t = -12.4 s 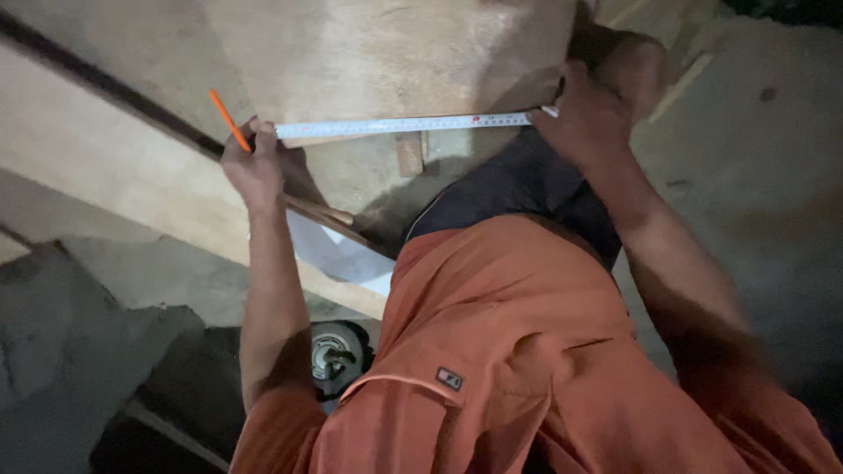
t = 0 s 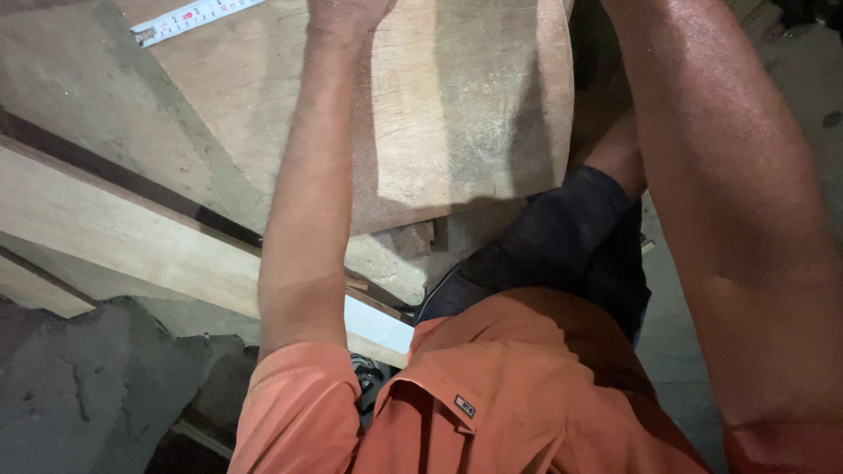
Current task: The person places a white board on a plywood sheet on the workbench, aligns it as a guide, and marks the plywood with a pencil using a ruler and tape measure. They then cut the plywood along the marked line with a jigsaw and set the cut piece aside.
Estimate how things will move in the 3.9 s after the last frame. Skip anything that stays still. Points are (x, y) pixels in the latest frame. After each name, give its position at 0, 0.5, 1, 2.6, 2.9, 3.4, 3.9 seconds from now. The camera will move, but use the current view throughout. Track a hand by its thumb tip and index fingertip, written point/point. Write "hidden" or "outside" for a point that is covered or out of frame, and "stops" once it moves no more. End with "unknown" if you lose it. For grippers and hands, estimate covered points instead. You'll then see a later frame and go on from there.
blue and white tape measure: hidden hidden hidden (65, 195) (85, 205) (89, 176) hidden
orange pencil: hidden hidden outside (102, 251) (121, 253) (100, 245) (116, 159)

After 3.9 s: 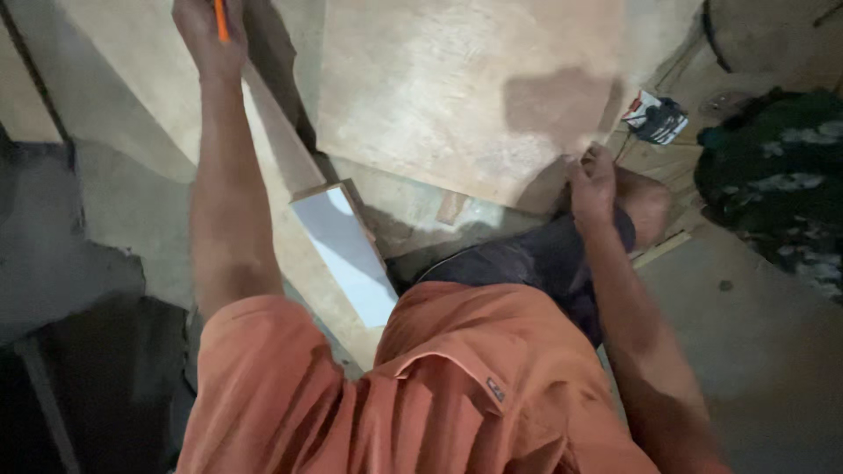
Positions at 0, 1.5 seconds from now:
left hand: outside (360, 271)/(322, 264)
right hand: (572, 153)/(586, 137) (544, 172)/(554, 154)

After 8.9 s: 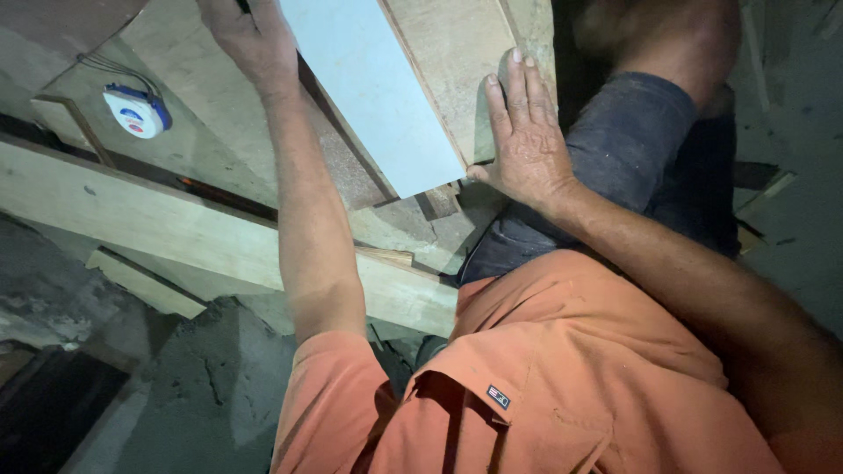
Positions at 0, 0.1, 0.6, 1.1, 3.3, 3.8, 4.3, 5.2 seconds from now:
white rectangular board: (373, 86) (374, 85) (368, 64) (368, 62) hidden hidden hidden (400, 109)

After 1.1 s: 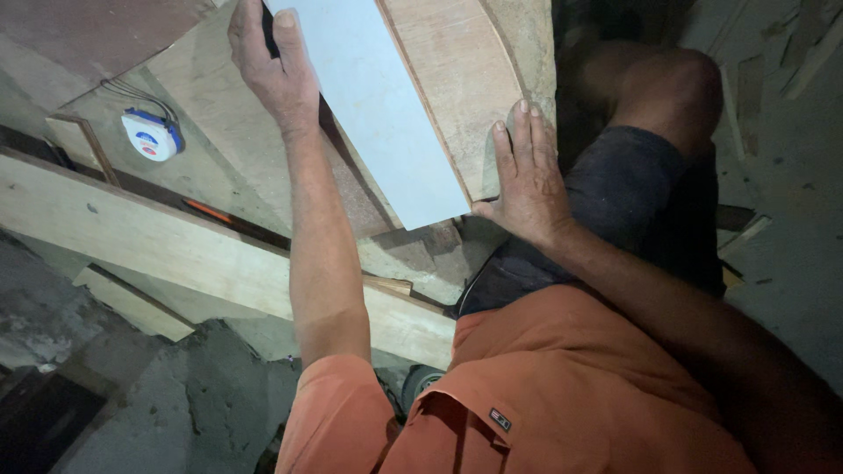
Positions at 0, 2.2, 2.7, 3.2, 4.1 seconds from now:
white rectangular board: (379, 108) hidden hidden hidden (407, 151)

